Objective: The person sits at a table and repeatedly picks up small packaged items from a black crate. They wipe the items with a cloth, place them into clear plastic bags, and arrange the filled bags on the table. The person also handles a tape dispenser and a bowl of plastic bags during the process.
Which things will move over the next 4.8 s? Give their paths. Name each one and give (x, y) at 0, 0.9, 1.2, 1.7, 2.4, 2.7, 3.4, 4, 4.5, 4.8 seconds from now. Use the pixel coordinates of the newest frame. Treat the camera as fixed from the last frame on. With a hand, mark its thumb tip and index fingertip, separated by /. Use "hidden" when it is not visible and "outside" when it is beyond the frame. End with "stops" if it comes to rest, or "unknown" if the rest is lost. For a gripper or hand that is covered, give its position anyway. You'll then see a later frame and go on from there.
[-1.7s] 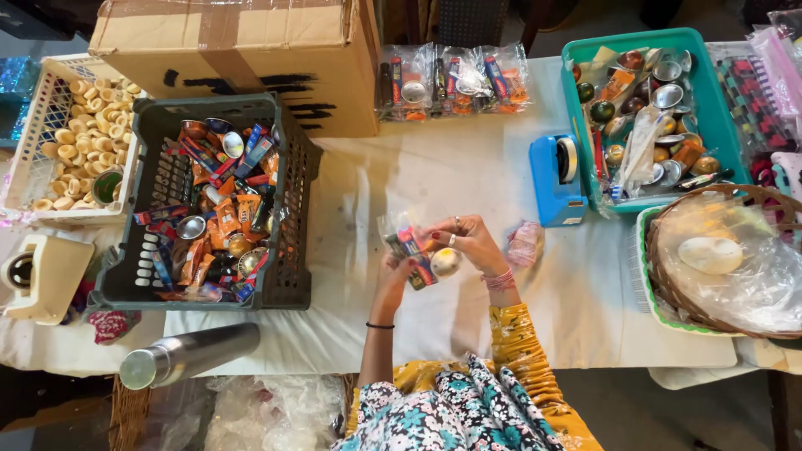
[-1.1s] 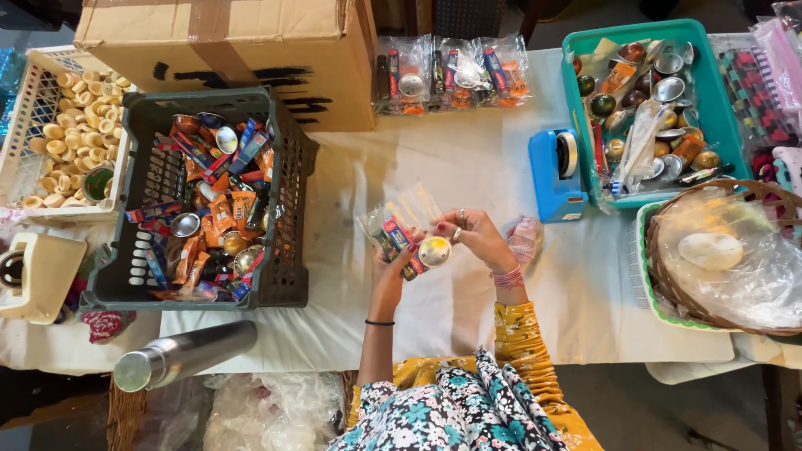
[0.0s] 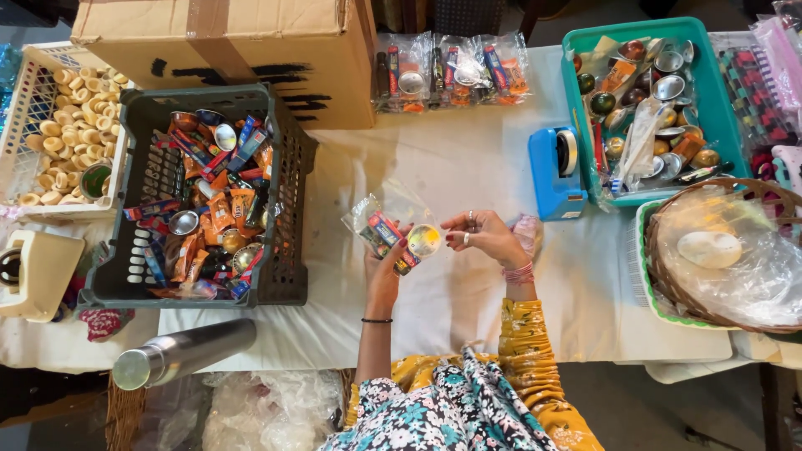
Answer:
clear bag filled with toiletries: (396, 234) (415, 242) (437, 228) (510, 149) (507, 80) (504, 70) stops
left hand: (403, 241)/(389, 219) (416, 247)/(415, 230) (415, 254)/(406, 241) (410, 263)/(387, 244) (412, 262)/(388, 243) (412, 260)/(387, 238) (299, 174)/(296, 165) (264, 215)/(238, 196) (258, 212)/(240, 202) (276, 207)/(279, 204)
right hand: (453, 236)/(447, 230) (441, 224)/(438, 223) (459, 216)/(457, 211) (539, 144)/(538, 143) (530, 70)/(533, 67) (538, 117)/(543, 112) (488, 256)/(494, 237) stops

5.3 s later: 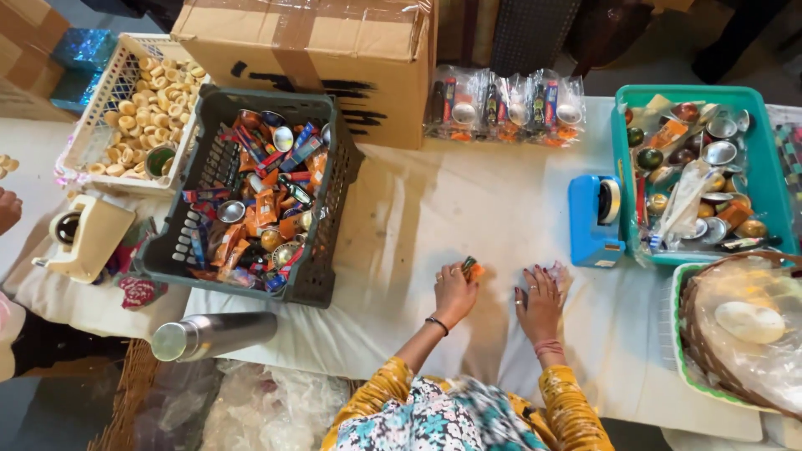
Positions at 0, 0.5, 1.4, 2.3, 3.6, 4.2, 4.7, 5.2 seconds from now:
pink patterned cloth: (554, 278) (554, 278) (556, 279) (500, 274) (477, 268) (484, 274) (505, 250) (516, 261)
small blue and red toothpaste box: (301, 153) (350, 182) (427, 227) (475, 286) (473, 291) (473, 259) (485, 285) (501, 288)
left hand: (479, 286)/(464, 267) (311, 145)/(296, 131) (415, 237)/(418, 226) (459, 288)/(474, 279) (484, 298)/(470, 279) (478, 289)/(464, 258) (489, 301)/(464, 269) (476, 301)/(482, 288)
right hand: (519, 291)/(526, 272) (517, 289)/(525, 269) (556, 287)/(563, 273) (501, 288)/(500, 265) (479, 276)/(480, 271) (484, 285)/(483, 263) (498, 275)/(489, 262) (521, 267)/(519, 253)

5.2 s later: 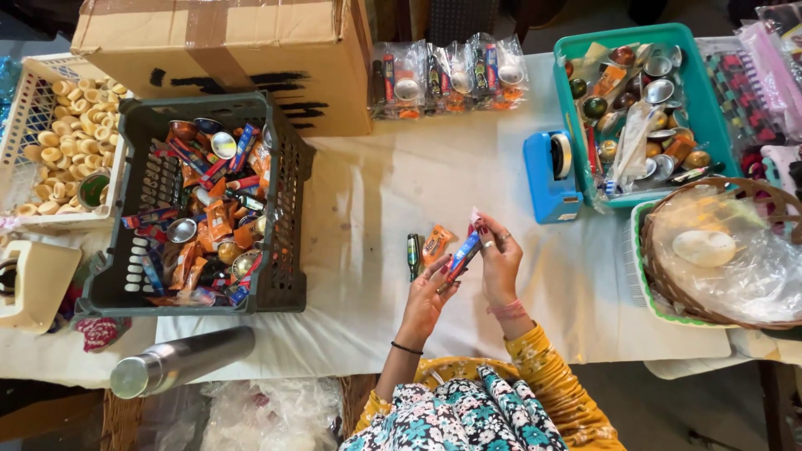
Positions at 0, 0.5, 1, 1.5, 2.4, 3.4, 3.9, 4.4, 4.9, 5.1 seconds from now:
pink patterned cloth: (477, 225) (436, 258) (462, 239) (480, 245) (443, 235) (456, 295) (481, 239) (439, 234) (462, 238) (448, 254)
small blue and red toothpaste box: (464, 253) (411, 249) (418, 255) (412, 255) (421, 264) (459, 300) (431, 258) (444, 250) (457, 255) (452, 245)
left hand: (443, 271)/(449, 257) (425, 266)/(402, 245) (406, 259)/(410, 255) (402, 257)/(408, 255) (426, 264)/(428, 254) (450, 285)/(454, 286) (422, 258)/(424, 252) (418, 263)/(419, 259) (450, 266)/(437, 257) (444, 259)/(442, 257)
right hand: (482, 229)/(479, 217) (445, 267)/(436, 255) (469, 257)/(473, 233) (493, 242)/(495, 235) (436, 275)/(429, 255) (500, 239)/(497, 221) (485, 242)/(479, 231) (438, 264)/(427, 254) (487, 237)/(475, 236) (466, 247)/(460, 242)

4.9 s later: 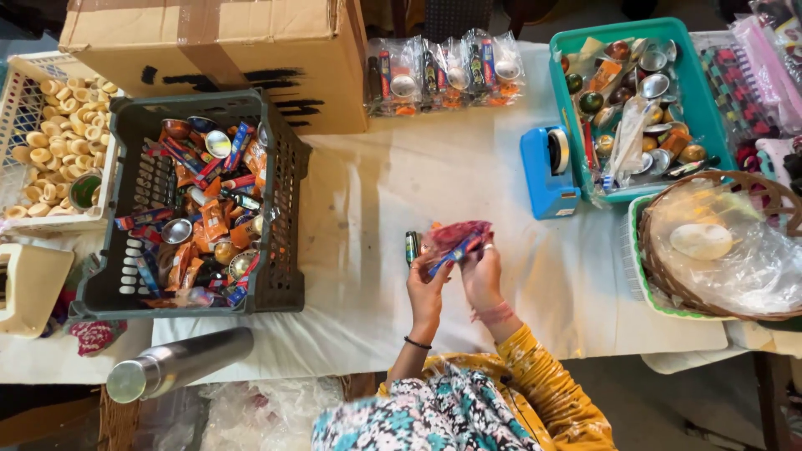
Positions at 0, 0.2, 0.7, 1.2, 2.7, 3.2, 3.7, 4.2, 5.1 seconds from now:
pink patterned cloth: (460, 236) (445, 252) (443, 251) (415, 216) (442, 207) (430, 240) (476, 207) (454, 208) (438, 240)
small blue and red toothpaste box: (455, 253) (449, 243) (409, 241) (403, 193) (387, 225) stops
small dark green bottle: (411, 248) (411, 248) (411, 248) (411, 248) (435, 249) (398, 224) (449, 236) (444, 242) (420, 199)
left hand: (447, 264)/(435, 255) (442, 257)/(440, 254) (422, 252)/(385, 234) (410, 222)/(399, 202) (412, 233)/(433, 258) (411, 220)/(409, 220) (434, 237)/(436, 238) (445, 241)/(444, 237) (422, 228)/(391, 209)
right hand: (485, 235)/(472, 233) (463, 244)/(457, 240) (452, 254)/(444, 236) (432, 216)/(419, 197) (454, 207)/(437, 207) (430, 229)/(426, 224) (487, 195)/(472, 184) (470, 196)/(461, 192) (434, 218)/(427, 222)

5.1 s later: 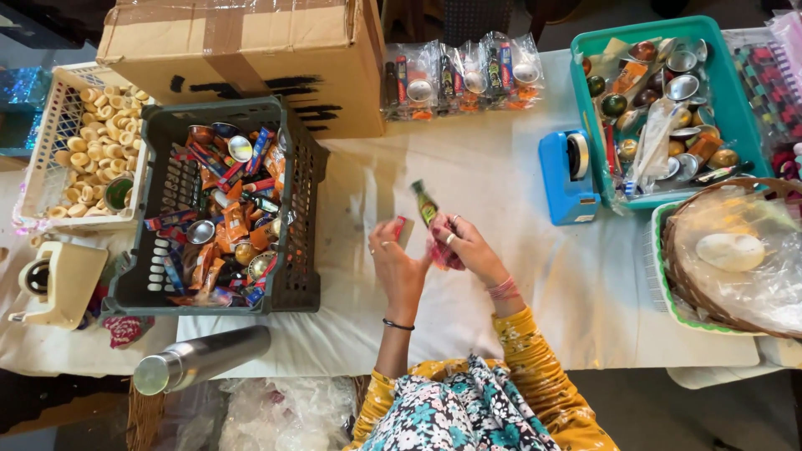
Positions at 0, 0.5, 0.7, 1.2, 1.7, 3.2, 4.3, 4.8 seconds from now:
pink patterned cloth: (446, 249) (467, 217) (478, 215) (488, 215) (485, 224) (455, 231) (445, 221) (463, 233)
small dark green bottle: (427, 209) (457, 246) (461, 239) (421, 233) (411, 249) stops
orange sachet: (443, 240) (443, 240) (443, 240) (443, 240) (450, 233) (454, 262) (445, 255) (452, 260)
left hand: (429, 238)/(398, 219) (461, 258)/(460, 247) (452, 251)/(457, 258) (421, 253)/(418, 258) (440, 255)/(445, 234) (453, 246)/(451, 239) (434, 237)/(453, 226) (452, 255)/(451, 249)
right hand: (442, 228)/(435, 232) (481, 203)/(468, 215) (488, 203)/(476, 213) (498, 204)/(483, 209) (503, 214)/(491, 204) (465, 216)/(466, 226) (449, 238)/(452, 208) (470, 233)/(467, 225)

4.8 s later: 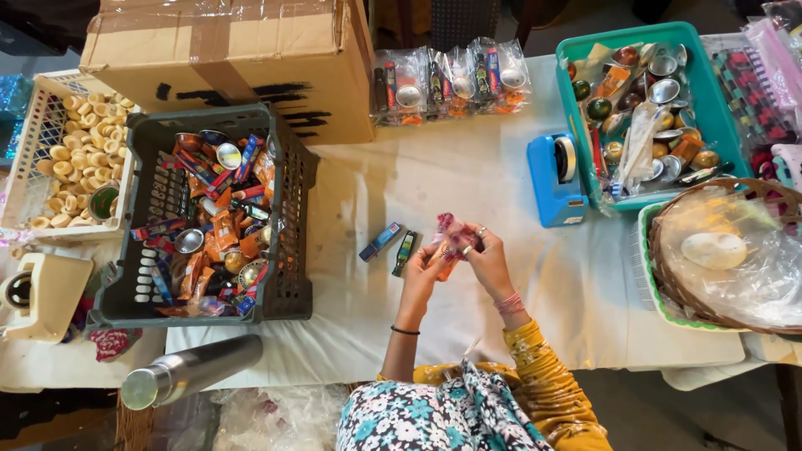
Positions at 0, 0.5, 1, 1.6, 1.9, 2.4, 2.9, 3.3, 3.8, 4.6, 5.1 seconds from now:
pink patterned cloth: (456, 234) (461, 239) (477, 247) (443, 231) (450, 242) (523, 264) stops
orange sachet: (446, 261) (422, 248) (456, 255) (424, 270) (433, 272) (430, 264) stops
white oval stone: (713, 249) (713, 249) (713, 249) (713, 249) (713, 249) (713, 249) (718, 240) (709, 231) (702, 231) stops
empty clear plastic bag: hidden hidden hidden hidden hidden hidden hidden hidden hidden (694, 216) (556, 202)
left hand: (446, 256)/(445, 250) (423, 247)/(412, 234) (443, 252)/(447, 240) (413, 253)/(430, 241) (429, 255)/(439, 247) (427, 267)/(422, 251) (446, 266)/(430, 244) (454, 262)/(439, 244) (460, 266)/(444, 245) (654, 234)/(655, 217) (520, 214)/(518, 196)
right hand: (464, 234)/(460, 227) (485, 229)/(472, 238) (484, 227)/(471, 239) (431, 266)/(421, 245) (449, 265)/(443, 246) (562, 239)/(571, 233) (706, 226)/(710, 225) (731, 224)/(740, 221) (736, 234)/(749, 224) (686, 241)/(726, 227) (678, 237)/(728, 225)

